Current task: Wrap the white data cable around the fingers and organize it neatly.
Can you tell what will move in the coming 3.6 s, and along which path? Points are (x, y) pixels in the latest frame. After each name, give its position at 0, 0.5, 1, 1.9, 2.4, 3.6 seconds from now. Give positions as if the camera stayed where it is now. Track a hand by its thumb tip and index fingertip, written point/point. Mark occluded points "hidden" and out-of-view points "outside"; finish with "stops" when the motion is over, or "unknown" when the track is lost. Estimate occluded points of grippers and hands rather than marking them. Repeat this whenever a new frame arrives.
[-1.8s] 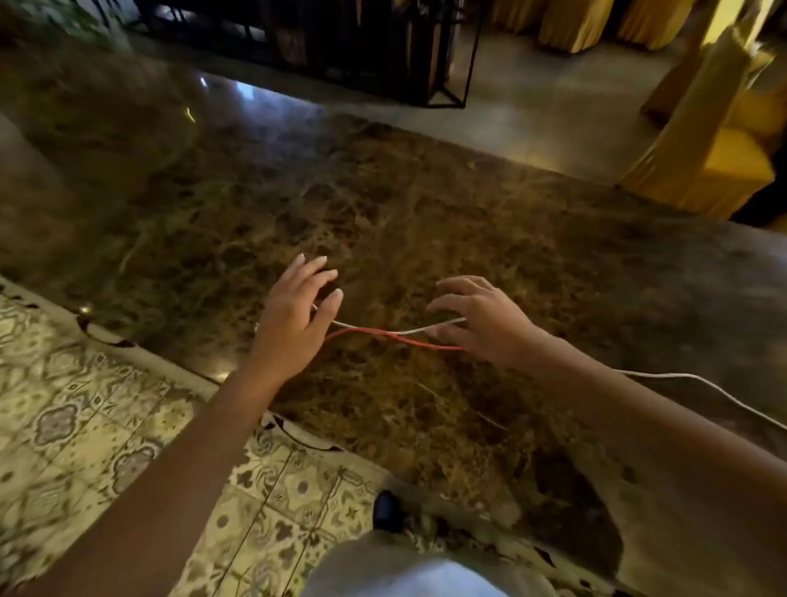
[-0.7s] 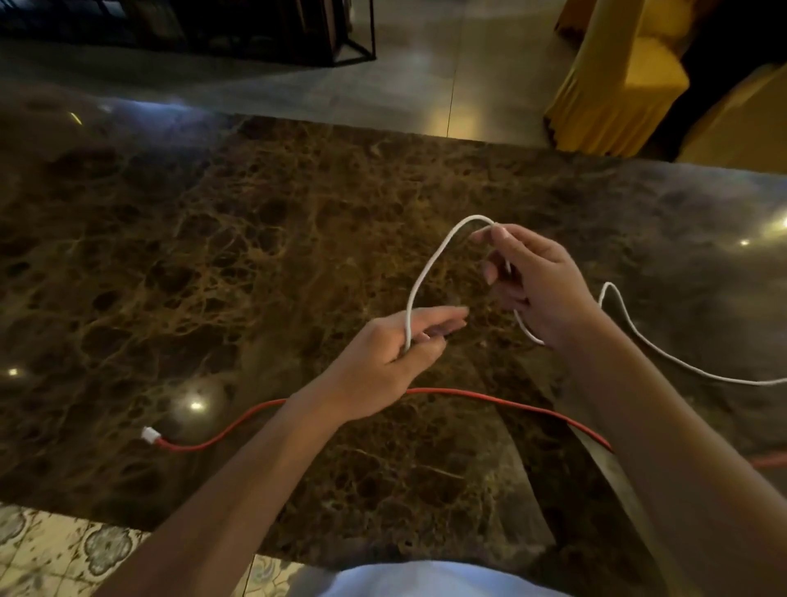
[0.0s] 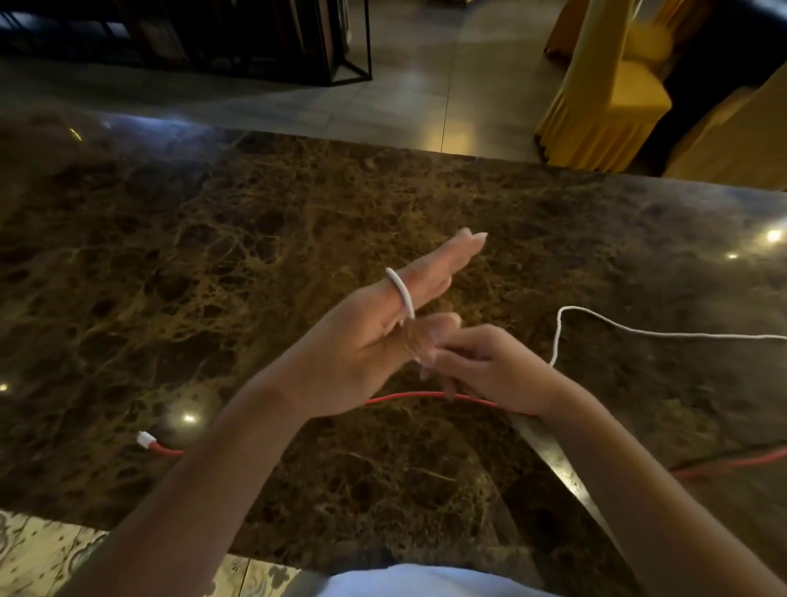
white data cable: (558, 335) (453, 357) (464, 374) (417, 340) (415, 354) (406, 294)
left hand: (449, 322)/(460, 246) (420, 376)/(455, 340) (503, 442)/(484, 408) (432, 315)/(439, 254) (427, 386)/(465, 342) (401, 244)/(464, 255)
right hand: (424, 354)/(428, 380) (474, 369)/(467, 374) (459, 333)/(458, 337) (425, 375)/(414, 376) (461, 381)/(450, 383) (423, 333)/(412, 367)

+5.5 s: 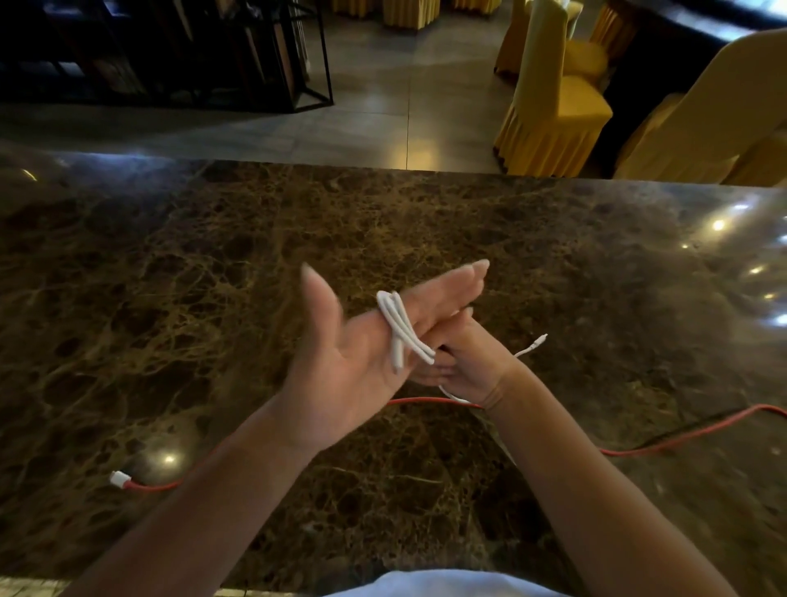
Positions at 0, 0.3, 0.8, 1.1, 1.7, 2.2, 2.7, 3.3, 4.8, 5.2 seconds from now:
white data cable: (402, 329) (372, 294) (377, 306) (332, 269) (311, 255) (365, 307) (435, 373) (392, 308) (405, 334) (394, 326)
left hand: (356, 248)/(452, 263) (297, 220)/(418, 238) (361, 275)/(416, 257) (244, 218)/(364, 227) (201, 195)/(340, 209) (351, 261)/(397, 272) (433, 317)/(499, 360) (309, 242)/(445, 257) (378, 283)/(443, 301) (351, 274)/(426, 289)
right hand: (400, 334)/(422, 351) (413, 309)/(415, 338) (409, 386)/(433, 401) (408, 396)/(420, 423) (417, 347)/(404, 370) (407, 344)/(418, 366) (415, 272)/(433, 294) (424, 330)/(406, 339) (430, 328)/(413, 338) (418, 336)/(414, 331)

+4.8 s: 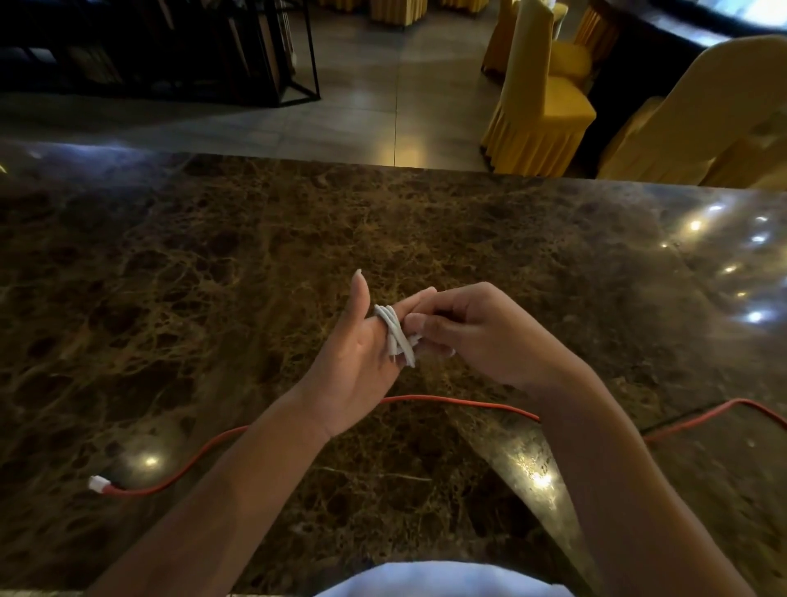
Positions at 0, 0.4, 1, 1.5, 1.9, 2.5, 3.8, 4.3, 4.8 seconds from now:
white data cable: (396, 332) (384, 324) (374, 320) (373, 315) (377, 319) (377, 344) (357, 298) (350, 297) (363, 304)
left hand: (369, 280)/(433, 299) (342, 271)/(416, 287) (310, 262)/(397, 277) (301, 259)/(394, 271) (302, 256)/(407, 270) (360, 294)/(403, 301) (244, 216)/(417, 227) (297, 247)/(386, 246) (319, 264)/(390, 248)
right hand: (421, 326)/(403, 336) (409, 334)/(405, 329) (407, 319)/(404, 288) (442, 299)/(439, 302) (443, 278)/(410, 309) (463, 259)/(446, 273) (413, 314)/(403, 341) (393, 385)/(370, 332) (404, 295)/(397, 284)

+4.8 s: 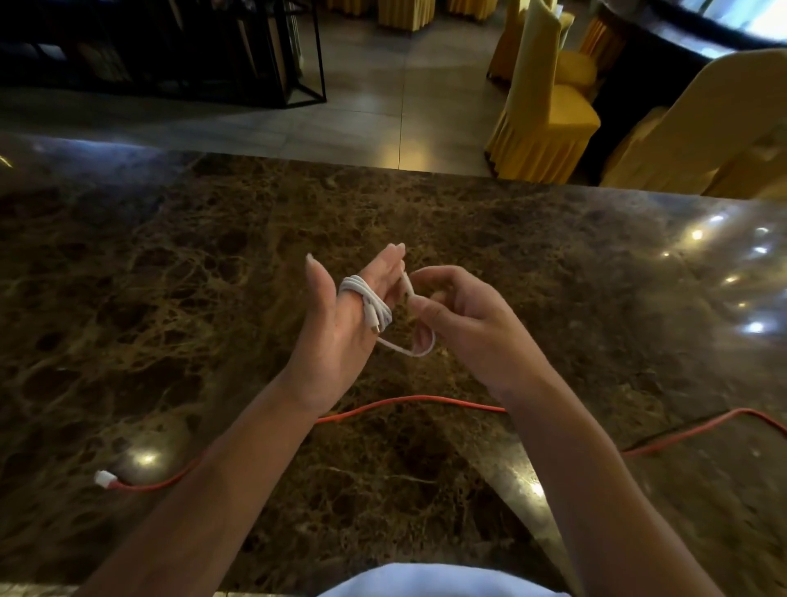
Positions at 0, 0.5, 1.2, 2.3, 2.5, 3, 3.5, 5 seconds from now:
white data cable: (375, 305) (392, 327) (399, 332) (355, 309) (367, 316) (360, 323) (360, 311) (389, 331)
left hand: (337, 264)/(402, 250) (366, 268)/(438, 290) (380, 271)/(441, 294) (310, 254)/(376, 282) (336, 259)/(399, 293) (314, 264)/(405, 297) (297, 261)/(380, 293) (355, 271)/(424, 275)
right hand: (415, 297)/(408, 286) (421, 326)/(402, 332) (421, 339)/(407, 342) (379, 339)/(362, 318) (375, 356)/(368, 333) (371, 359)/(358, 344) (395, 331)/(383, 329) (402, 335)/(399, 292)

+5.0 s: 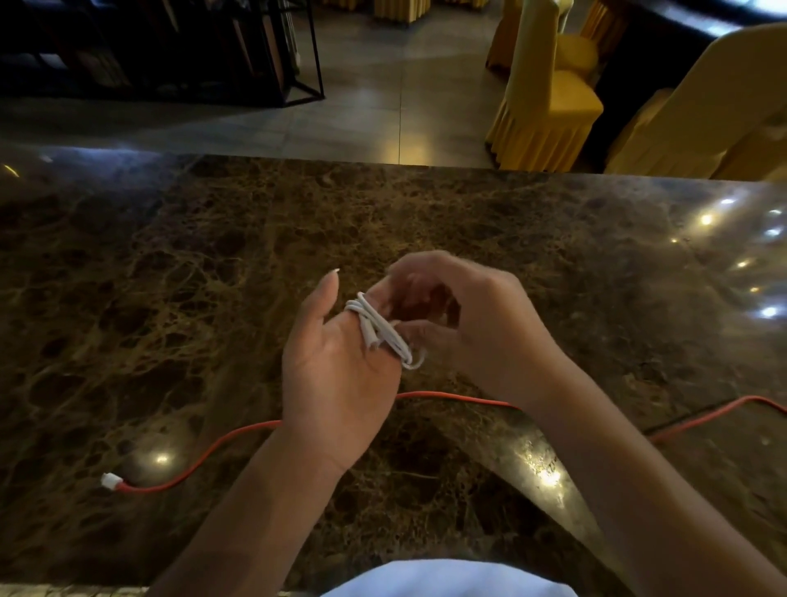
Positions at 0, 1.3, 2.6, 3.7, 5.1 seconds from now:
white data cable: (382, 329) (361, 306) (366, 323) (399, 405) (405, 359)
left hand: (344, 270)/(416, 271) (303, 249)/(383, 253) (298, 273)/(387, 275) (407, 330)/(475, 394) (417, 274)/(478, 384)
right hand: (396, 332)/(391, 289) (387, 348)/(364, 315) (390, 362)/(401, 371) (397, 339)/(399, 373) (436, 317)/(426, 336)

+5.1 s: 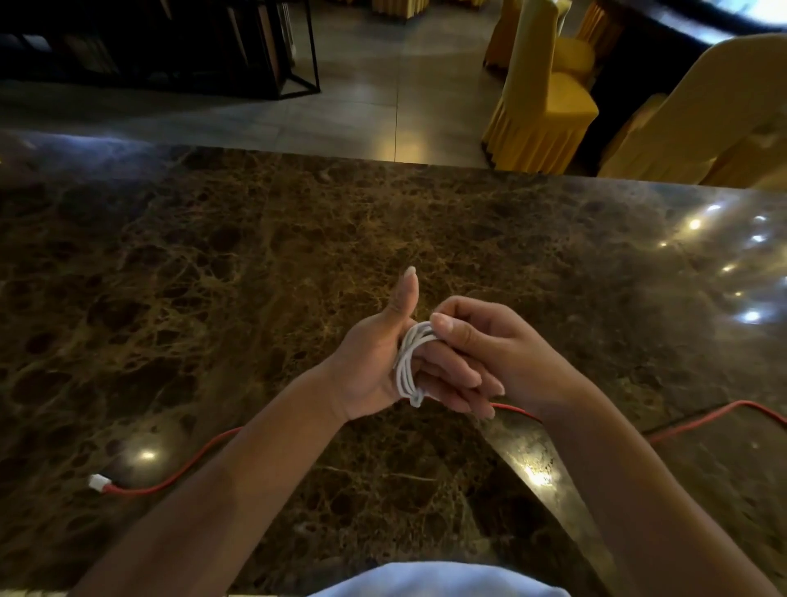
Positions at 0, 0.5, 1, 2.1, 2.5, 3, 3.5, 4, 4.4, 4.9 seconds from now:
white data cable: (407, 362) (415, 382) (419, 363) (426, 377) (433, 379) (442, 340) (394, 335) (289, 287) (182, 341) (167, 348)
left hand: (421, 276)/(482, 389) (438, 289)/(463, 398) (457, 284)/(471, 391) (428, 301)/(460, 388) (445, 299)/(464, 356) (419, 282)/(444, 318) (382, 321)/(387, 309) (271, 286)/(273, 286) (163, 339)/(168, 333) (144, 336)/(121, 332)
right hand: (440, 319)/(428, 338) (431, 341)/(442, 359) (443, 333)/(439, 344) (432, 340)/(448, 350) (428, 336)/(448, 350) (439, 308)/(456, 325) (392, 296)/(411, 313) (343, 340)/(343, 322) (326, 360)/(325, 356) (324, 367)/(323, 364)

